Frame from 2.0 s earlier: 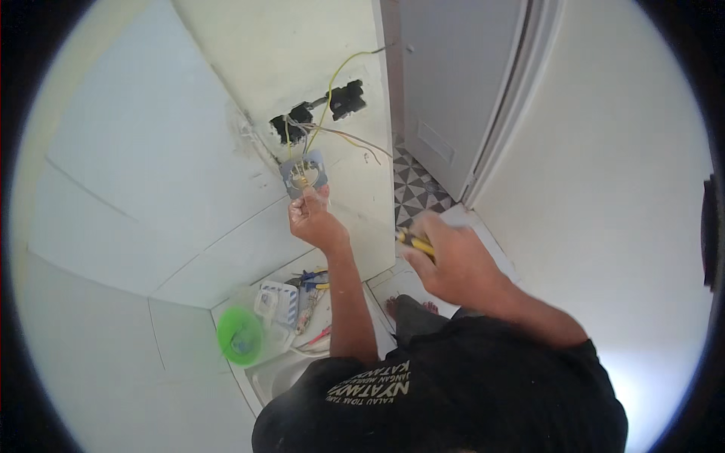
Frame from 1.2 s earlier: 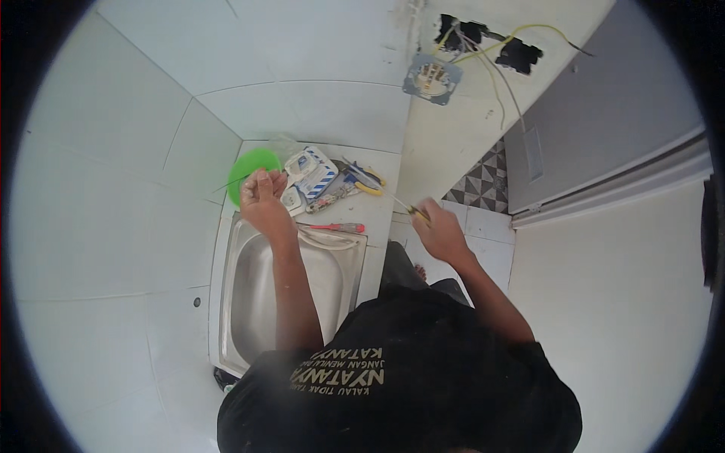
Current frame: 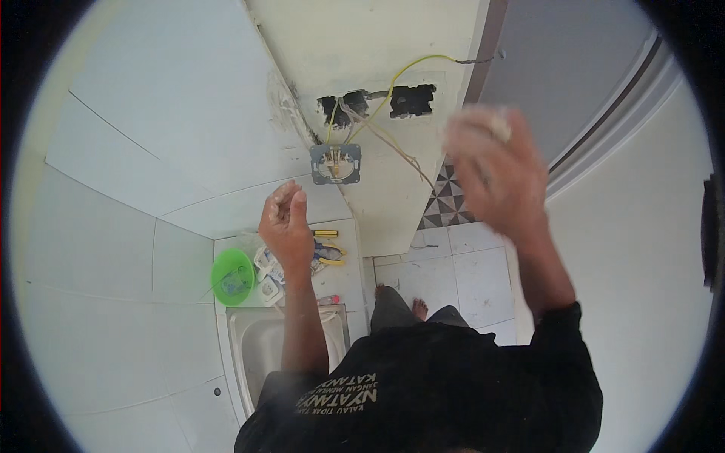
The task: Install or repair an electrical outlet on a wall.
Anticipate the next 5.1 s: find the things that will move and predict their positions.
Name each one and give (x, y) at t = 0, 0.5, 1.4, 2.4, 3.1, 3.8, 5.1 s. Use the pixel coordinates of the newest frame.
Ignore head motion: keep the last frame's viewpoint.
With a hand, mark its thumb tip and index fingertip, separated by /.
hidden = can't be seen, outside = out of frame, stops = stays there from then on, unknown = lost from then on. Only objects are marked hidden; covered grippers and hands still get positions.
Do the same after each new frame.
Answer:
gray metal-framed electrical socket: (335, 163) (335, 163) (335, 163) (335, 163) (335, 163) (335, 163) (346, 150)
long yellow-green wire with dark tip: (406, 68) (408, 69) (377, 95) (388, 94) (427, 94) (418, 99) (418, 99)
left hand: (299, 193)/(292, 184) (314, 175)/(307, 170) (360, 119)/(357, 108) (350, 106)/(357, 102) (347, 119)/(359, 99) (303, 163)/(292, 151) (324, 159)/(317, 154)
right hand: (450, 156)/(452, 140) (398, 130)/(406, 120) (396, 103)/(399, 97) (411, 105)/(416, 101) (485, 150)/(482, 143) (445, 165)/(439, 165) (382, 161)/(383, 153)

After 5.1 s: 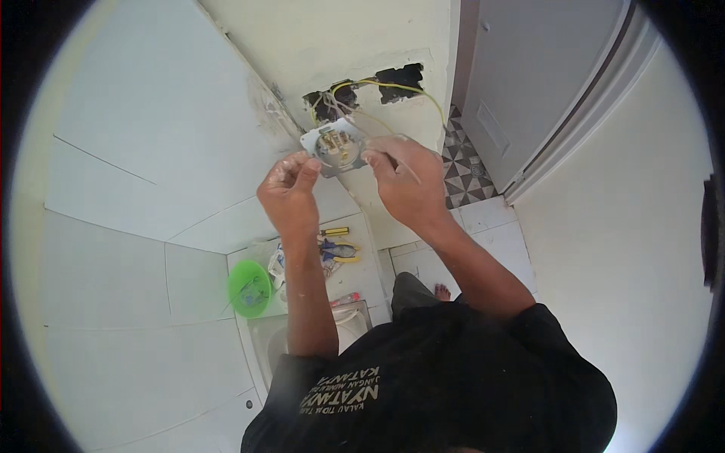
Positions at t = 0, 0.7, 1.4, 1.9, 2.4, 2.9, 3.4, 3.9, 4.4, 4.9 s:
gray metal-framed electrical socket: (336, 146) (337, 149) (337, 150) (342, 150) (348, 148) (360, 147) stops
long yellow-green wire with dark tip: (391, 85) (391, 85) (391, 85) (391, 85) (391, 85) (382, 85) (376, 86) (368, 77) (374, 76) (368, 80)
pinkish-gray wire: (374, 136) (374, 136) (377, 129) (349, 109) (342, 88) (349, 91) (372, 82) (367, 79) (374, 79) (368, 78)
short yellow wire: (375, 120) (375, 120) (362, 115) (355, 112) (357, 105) (350, 99) (370, 91) hidden hidden hidden
left hand: (317, 160)/(310, 155) (313, 163)/(308, 161) (312, 161)/(310, 159) (316, 161)/(313, 160) (320, 158)/(313, 155) (334, 96)/(331, 89) (354, 92)/(348, 91) (357, 95)/(350, 88) (357, 86)/(352, 88) (355, 86)/(338, 87)
right hand: (376, 151)/(375, 143) (446, 198)/(443, 186) (396, 126)/(396, 136) (376, 122)/(387, 118) (380, 73)/(384, 72) (394, 93)/(392, 86) (403, 90)/(404, 84) (399, 86)/(396, 77) (401, 90)/(400, 84) (397, 71)/(405, 68)

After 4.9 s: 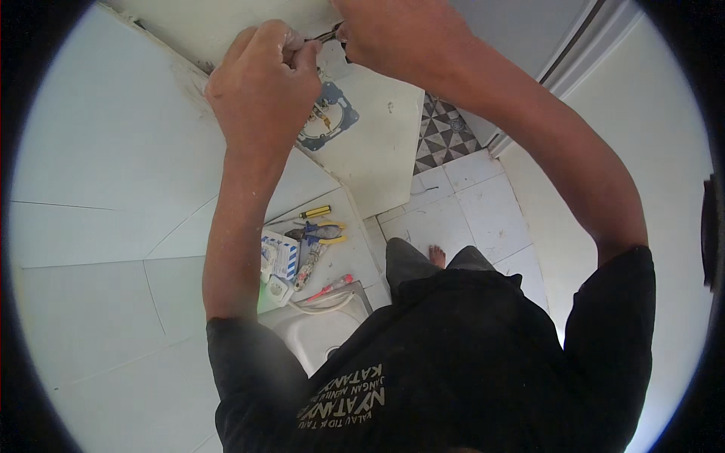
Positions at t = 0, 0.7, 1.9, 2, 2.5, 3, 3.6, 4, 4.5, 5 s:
gray metal-framed electrical socket: (325, 117) (325, 117) (325, 117) (325, 117) (310, 119) (310, 118) (319, 119) (313, 109) (311, 112) (308, 113)
long yellow-green wire with dark tip: (325, 37) (315, 44) (319, 43) (319, 43) (362, 37) stops
pinkish-gray wire: (325, 35) (315, 43) (317, 48) (317, 48) (357, 30) (357, 30) (297, 58) (320, 47) (353, 34) (353, 34)
left hand: (310, 48)/(289, 52) (303, 63)/(287, 65) (297, 79)/(302, 66) (299, 81)/(306, 64) (256, 126)/(241, 120) (295, 136)/(284, 134) (310, 142)/(296, 134) (310, 129)/(300, 125) (301, 132)/(291, 127) (302, 133)/(291, 127)
right hand: (360, 21)/(370, 18) (361, 12)/(361, 5) (374, 59)/(383, 51) (372, 62)/(382, 57) (335, 113)/(338, 84) (336, 105)/(336, 90) (320, 59)/(311, 59) (302, 57)/(287, 52) (351, 89)/(365, 87) (342, 60)/(328, 45)

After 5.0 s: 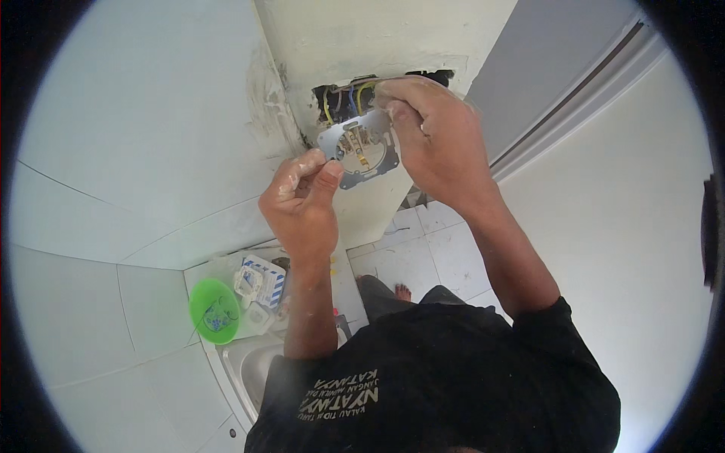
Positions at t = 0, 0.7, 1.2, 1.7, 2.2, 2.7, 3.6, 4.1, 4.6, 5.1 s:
left hand: (335, 164)/(322, 155) (333, 163)/(319, 155) (339, 155)/(328, 150) (347, 147)/(337, 142) (345, 132)/(336, 125) (326, 136)/(315, 128) (320, 136)/(308, 130) (318, 140)/(308, 133) (241, 265)/(239, 259) (297, 254)/(305, 240)
right hand: (401, 105)/(387, 85) (396, 144)/(386, 110) (353, 99)/(356, 96) (349, 104)/(352, 87) (349, 108)/(360, 95) (383, 150)/(387, 133) (403, 138)/(402, 108) (402, 150)/(394, 138) (338, 254)/(335, 247) (316, 241)/(315, 232)

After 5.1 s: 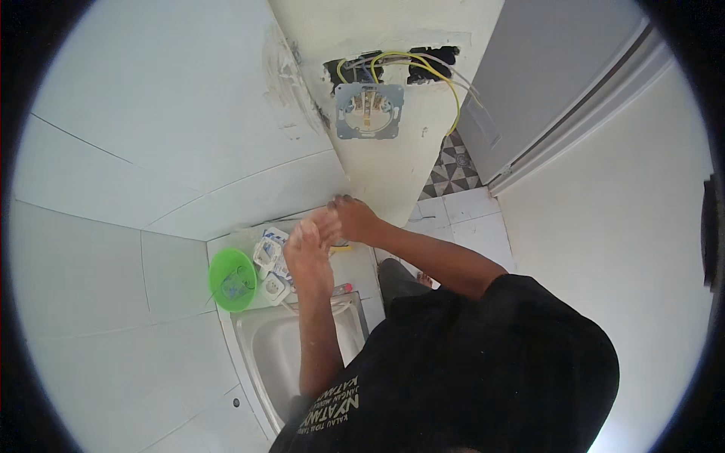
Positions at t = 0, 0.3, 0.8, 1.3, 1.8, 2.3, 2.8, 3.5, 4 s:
yellow and black screwdriver: (317, 210) (392, 230) (527, 237) (488, 214) (415, 219) (441, 198) (426, 222) (449, 203) (447, 218)
left hand: (311, 223)/(321, 213) (299, 134)/(361, 129) (329, 108)/(395, 91) (337, 105)/(384, 86) (355, 98)/(380, 85) (353, 97)/(378, 84) (341, 101)/(380, 84) (340, 91)/(382, 82) (342, 92)/(385, 81)
right hand: (336, 219)/(336, 211) (421, 237)/(425, 230) (552, 267)/(551, 257) (523, 245)/(537, 235) (511, 231)/(528, 223) (535, 218)/(520, 193) (479, 215)/(484, 216) (502, 209)/(491, 202) (471, 227)/(476, 199)

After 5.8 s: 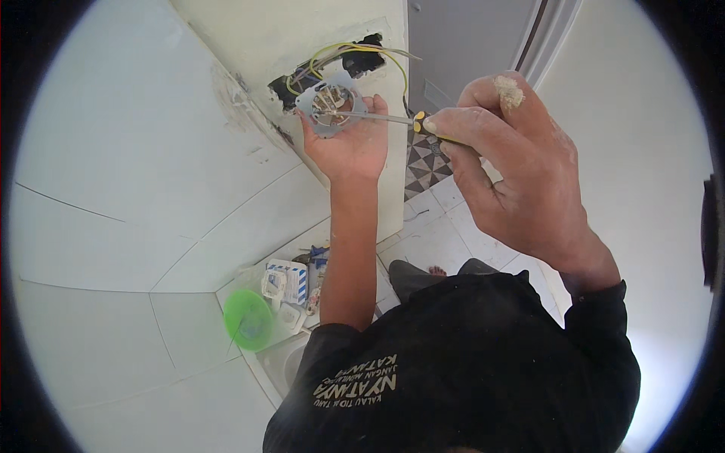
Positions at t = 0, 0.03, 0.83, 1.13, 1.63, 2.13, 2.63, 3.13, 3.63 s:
yellow and black screwdriver: (420, 122) (420, 123) (397, 124) (399, 128) (391, 138) (393, 134) (385, 131) (396, 127) (458, 118)
right hand: (461, 144)/(447, 129) (461, 144)/(447, 128) (410, 144)/(418, 135) (417, 158)/(432, 150) (404, 168)/(408, 151) (423, 158)/(412, 141) (438, 166)/(425, 157) (419, 171)/(409, 152) (499, 155)/(481, 148)

